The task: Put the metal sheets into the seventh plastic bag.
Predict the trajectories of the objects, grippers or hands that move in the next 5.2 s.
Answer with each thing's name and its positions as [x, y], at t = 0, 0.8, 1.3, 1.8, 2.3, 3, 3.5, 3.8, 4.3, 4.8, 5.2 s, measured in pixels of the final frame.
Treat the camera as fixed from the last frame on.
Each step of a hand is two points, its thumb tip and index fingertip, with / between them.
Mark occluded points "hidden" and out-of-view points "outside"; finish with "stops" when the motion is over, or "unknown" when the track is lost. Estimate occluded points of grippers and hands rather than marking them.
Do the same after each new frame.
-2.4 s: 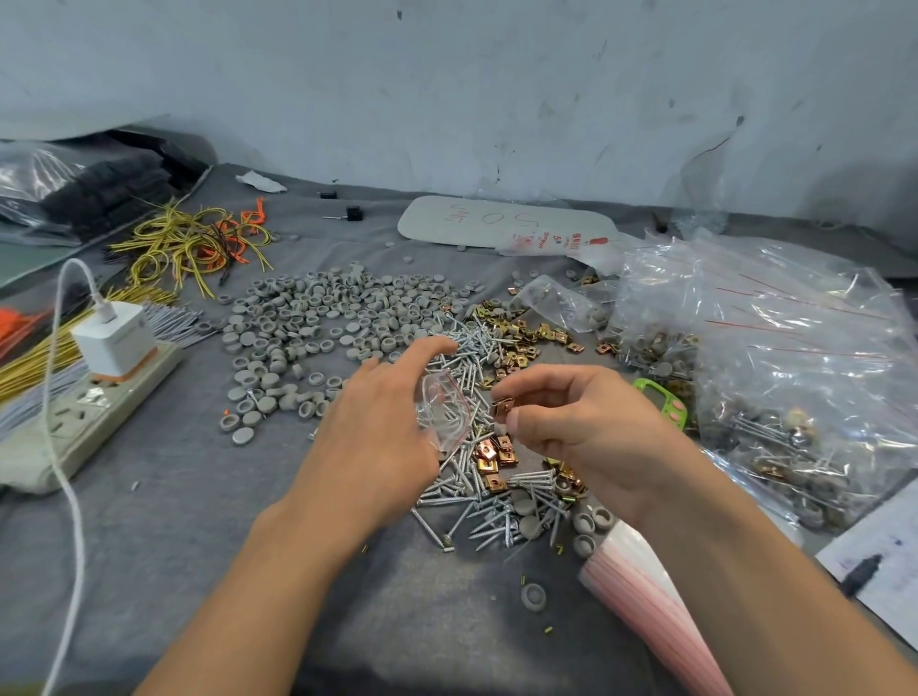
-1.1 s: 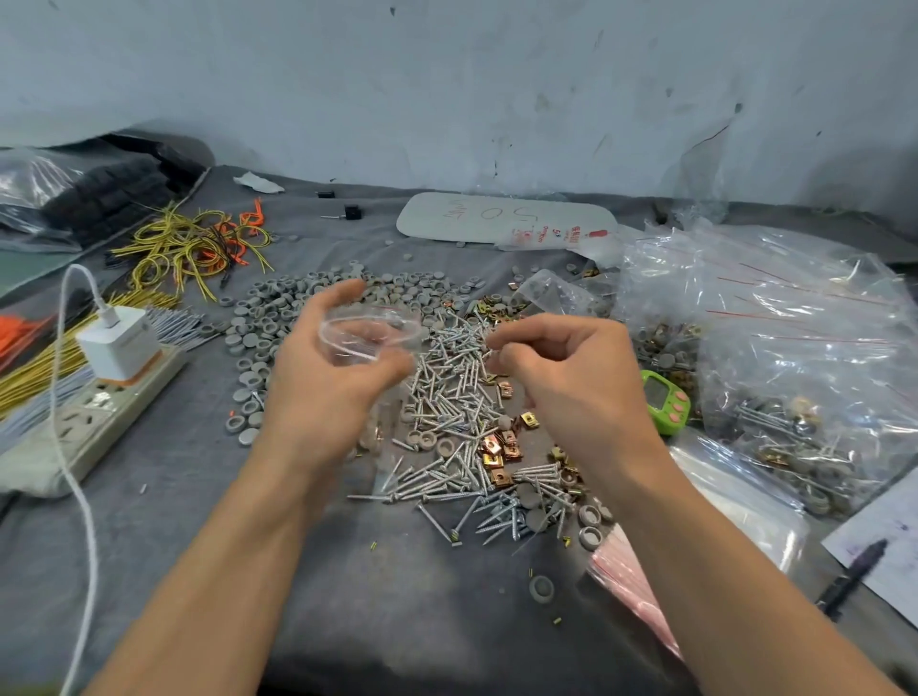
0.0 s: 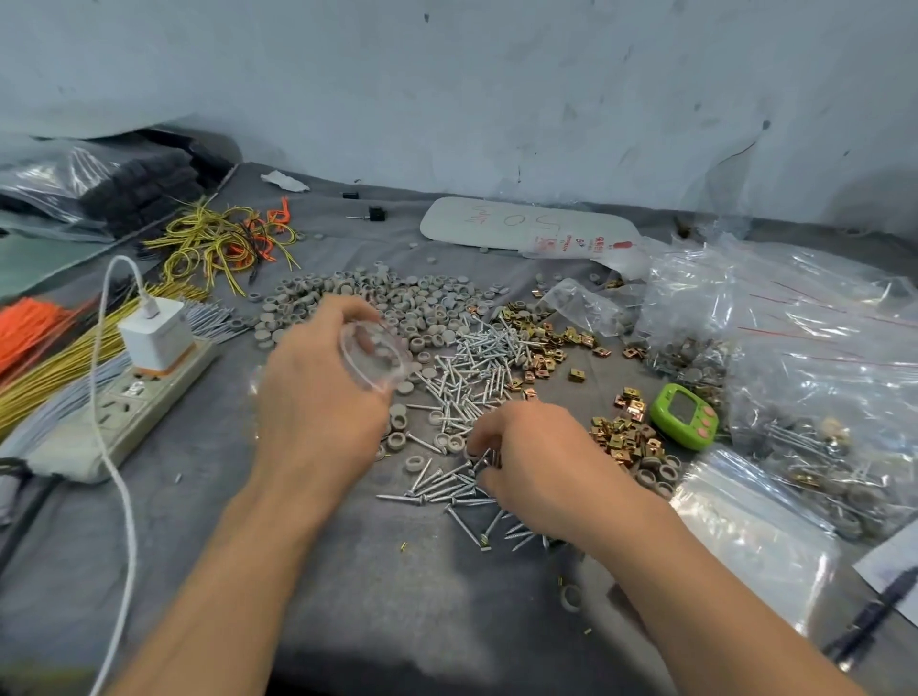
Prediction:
small clear zip bag: [370, 366] [394, 420] [402, 428] [417, 406] [392, 377] [414, 389] [429, 390] [424, 385] [411, 378] [423, 385] [420, 392]
silver nail: hidden hidden [465, 445] [438, 388] hidden hidden hidden hidden hidden hidden hidden
silver nail: hidden hidden hidden hidden hidden hidden hidden hidden hidden [473, 374] [427, 365]
left hand: [397, 382]/[382, 317] [407, 445]/[414, 406] [422, 448]/[423, 410] [436, 439]/[433, 385] [416, 405]/[405, 356] [430, 420]/[424, 366] [455, 424]/[454, 356] [445, 414]/[442, 352] [426, 408]/[420, 343] [448, 415]/[433, 341] [440, 423]/[441, 346]
right hand: [487, 467]/[465, 457] [476, 480]/[465, 483] [489, 443]/[477, 440] [431, 398]/[436, 401] [462, 383]/[454, 392] [478, 411]/[471, 421] [439, 401]/[428, 388] [456, 369]/[441, 368] [459, 481]/[438, 481] [499, 376]/[473, 372] [416, 362]/[434, 370]

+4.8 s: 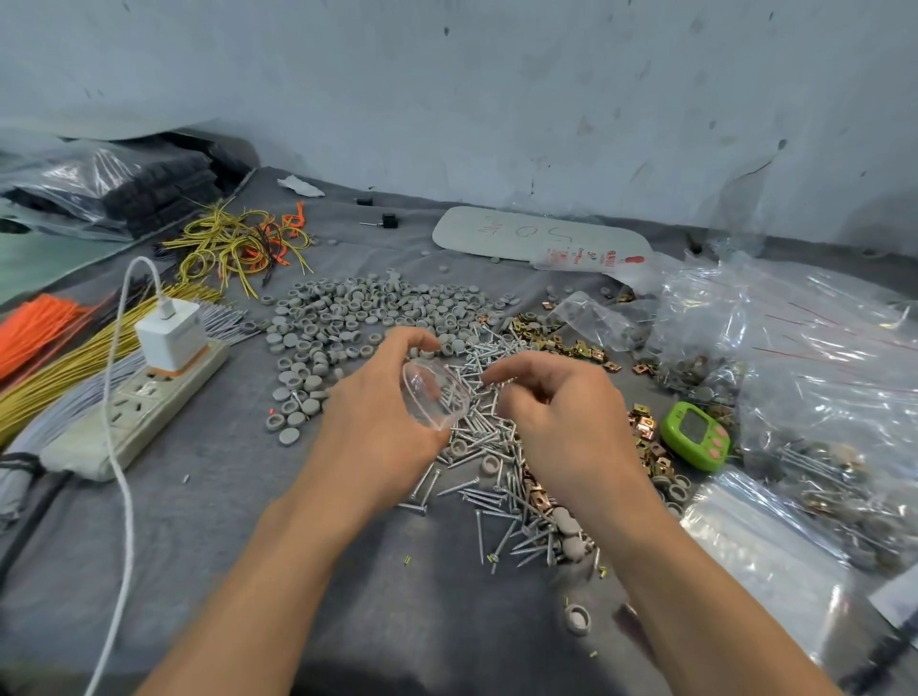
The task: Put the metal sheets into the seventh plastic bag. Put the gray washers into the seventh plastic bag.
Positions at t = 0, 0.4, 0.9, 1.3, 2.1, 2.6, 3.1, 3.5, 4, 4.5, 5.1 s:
small clear zip bag: [433, 395] [430, 401] [374, 364] [383, 386] [463, 396] [430, 378] [393, 366] [458, 401] [405, 366] [373, 362] [412, 379]
silver nail: [483, 386] [438, 376] hidden hidden hidden hidden hidden hidden hidden hidden hidden
silver nail: hidden hidden [457, 487] [443, 497] [494, 377] hidden hidden hidden hidden hidden hidden
silver nail: hidden hidden hidden hidden hidden [480, 489] [472, 483] [471, 396] hidden hidden hidden
silver nail: hidden hidden hidden hidden hidden hidden hidden [480, 490] [480, 490] [457, 436] [425, 360]
left hand: [457, 426]/[444, 351] [448, 434]/[453, 357] [419, 362]/[383, 316] [382, 317]/[383, 306] [497, 426]/[479, 323] [465, 403]/[439, 311] [431, 377]/[390, 293] [475, 429]/[472, 322] [434, 382]/[405, 299] [410, 379]/[367, 289] [433, 404]/[417, 314]
right hand: [509, 389]/[484, 384] [428, 372]/[445, 381] [470, 445]/[464, 455] [446, 492]/[452, 479] [502, 379]/[509, 367] [536, 380]/[510, 375] [499, 478]/[485, 474] [481, 397]/[466, 387] [493, 421]/[477, 421] [486, 463]/[462, 460] [439, 348]/[422, 339]

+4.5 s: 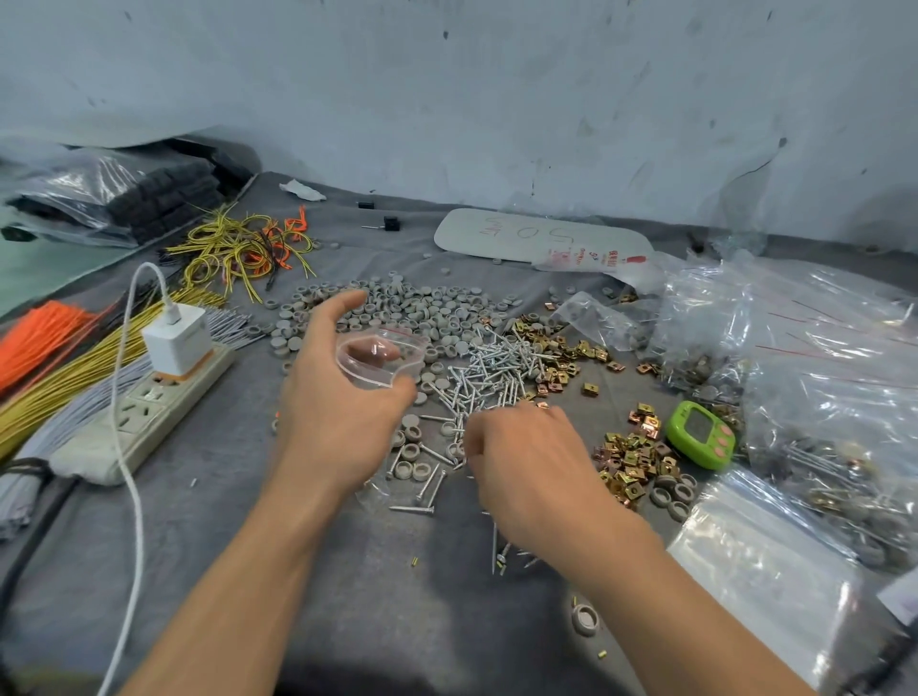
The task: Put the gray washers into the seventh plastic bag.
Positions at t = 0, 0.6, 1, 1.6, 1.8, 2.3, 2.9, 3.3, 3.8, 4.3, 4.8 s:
small clear zip bag: [379, 364] [417, 381] [304, 374] [407, 405] [404, 404] [339, 380] [366, 388] [375, 394] [303, 392] [382, 400] [383, 390]
silver nail: [463, 437] [430, 362] hidden hidden hidden hidden hidden hidden hidden hidden hidden
gray plastic washer: hidden hidden hidden hidden hidden hidden [414, 355] [397, 379] hidden hidden hidden
gray plastic washer: hidden hidden hidden hidden hidden [395, 473] [395, 473] [395, 473] [389, 433] [381, 384] hidden
left hand: [415, 381]/[371, 292] [438, 406]/[421, 317] [321, 352]/[291, 294] [424, 443]/[423, 345] [426, 447]/[424, 350] [371, 411]/[364, 360] [388, 417]/[381, 370] [409, 428]/[396, 383] [343, 395]/[331, 346] [411, 432]/[404, 373] [402, 425]/[398, 375]
right hand: [492, 464]/[468, 461] [444, 349]/[427, 341] [412, 450]/[409, 448] [433, 398]/[425, 403] [411, 397]/[405, 392] [429, 440]/[413, 445] [412, 361]/[413, 352] [405, 371]/[391, 363] [379, 467]/[390, 460] [390, 390]/[389, 376] [442, 348]/[435, 351]

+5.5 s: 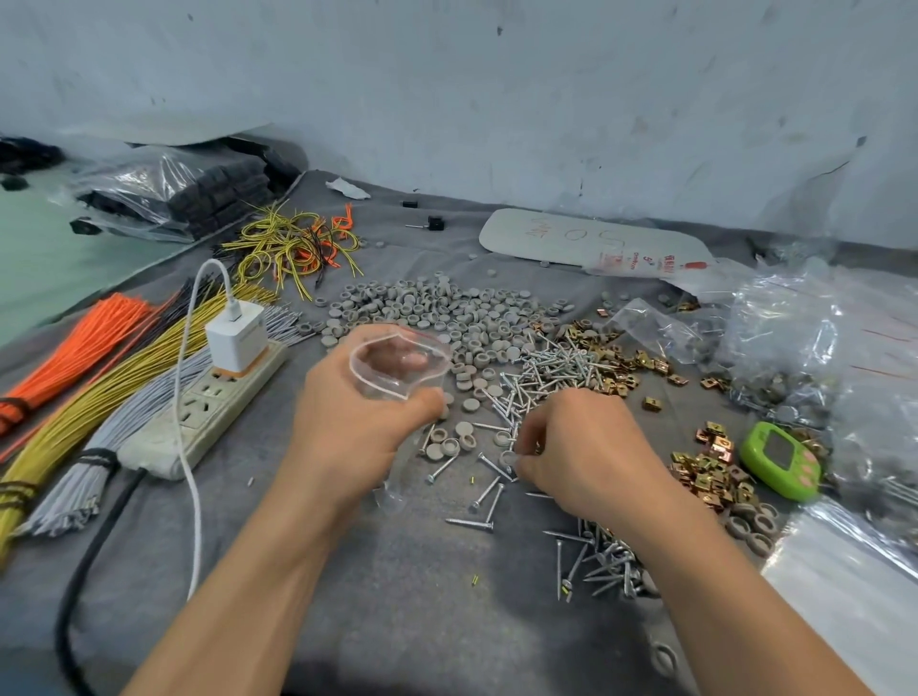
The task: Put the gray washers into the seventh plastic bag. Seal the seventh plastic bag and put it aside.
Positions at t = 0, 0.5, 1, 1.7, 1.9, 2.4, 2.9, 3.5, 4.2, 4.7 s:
small clear zip bag: [400, 382] [459, 402] [425, 375] [447, 393] [428, 373] [423, 381] [453, 397] [524, 429] [582, 454] [586, 454]
gray plastic washer: [509, 461] [462, 390] hidden hidden hidden hidden hidden hidden hidden hidden
left hand: [448, 400]/[428, 349] [499, 435]/[488, 382] [457, 398]/[447, 358] [481, 422]/[468, 373] [456, 395]/[443, 364] [454, 401]/[438, 370] [484, 424]/[463, 373] [573, 417]/[518, 340] [556, 388]/[544, 373] [564, 396]/[546, 395]
right hand: [511, 455]/[519, 459] [465, 393]/[452, 383] [491, 443]/[492, 444] [462, 375]/[440, 363] [497, 400]/[479, 394] [478, 413]/[459, 427] [441, 392]/[420, 383] [565, 365]/[556, 358] [604, 411]/[610, 363] [623, 396]/[623, 400]

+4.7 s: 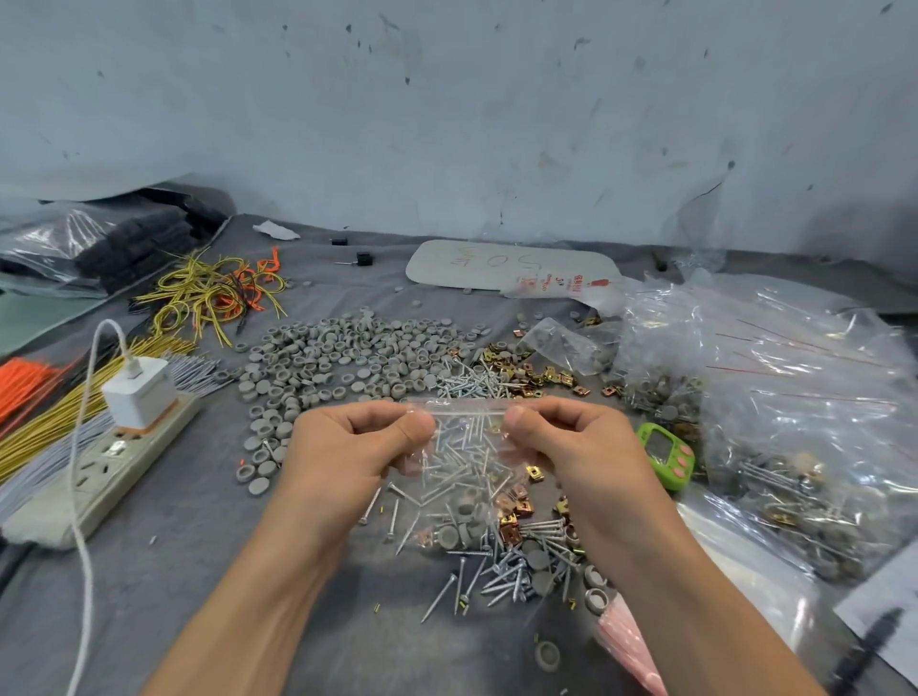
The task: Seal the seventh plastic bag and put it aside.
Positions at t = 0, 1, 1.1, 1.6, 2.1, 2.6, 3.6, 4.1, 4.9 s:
left hand: [436, 422]/[430, 423] [480, 441]/[471, 437] [474, 449]/[468, 446] [467, 429]/[467, 429] [466, 428]/[459, 412] [464, 428]/[462, 424] [428, 424]/[427, 425] [455, 432]/[450, 422] [470, 434]/[462, 425]
right hand: [499, 416]/[498, 419] [465, 442]/[465, 444] [461, 442]/[462, 446] [472, 429]/[475, 417] [471, 422]/[468, 429] [465, 425]/[467, 433] [485, 419]/[493, 435] [467, 425]/[468, 426] [456, 433]/[452, 436]

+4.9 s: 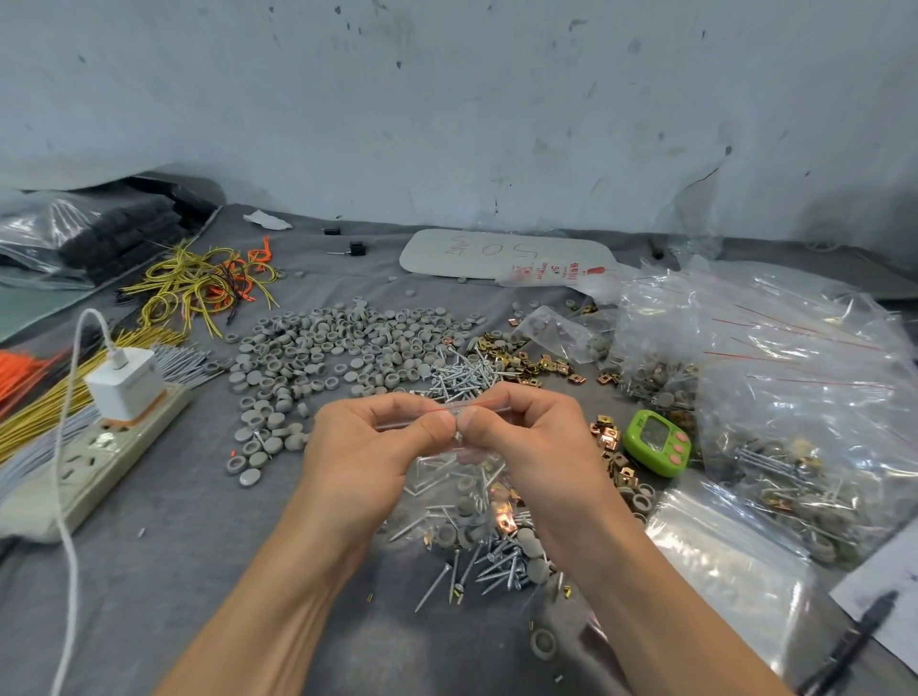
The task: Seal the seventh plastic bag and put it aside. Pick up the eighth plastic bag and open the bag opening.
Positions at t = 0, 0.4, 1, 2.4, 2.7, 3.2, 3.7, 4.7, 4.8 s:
small clear zip bag: [452, 476] [455, 462] [586, 373] hidden hidden hidden hidden hidden hidden
small clear zip bag: hidden hidden hidden [713, 596] [665, 445] [589, 378] [527, 387] [438, 428] [449, 441]
stack of empty zip bags: [717, 580] [717, 580] [717, 580] [711, 629] [651, 610] [629, 609] stops
left hand: [463, 421]/[455, 412] [428, 386]/[443, 395] [553, 445]/[550, 436] [713, 538]/[715, 524] [618, 416]/[650, 432] [523, 370]/[559, 383] [452, 345]/[512, 380] [448, 455]/[458, 422] [459, 484]/[470, 455]
right hand: [449, 420]/[444, 423] [488, 387]/[465, 405] [558, 421]/[541, 423] [716, 469]/[683, 468] [684, 487]/[683, 426] [625, 528]/[623, 499] [579, 407]/[575, 404] [433, 431]/[440, 461] [437, 432]/[464, 485]

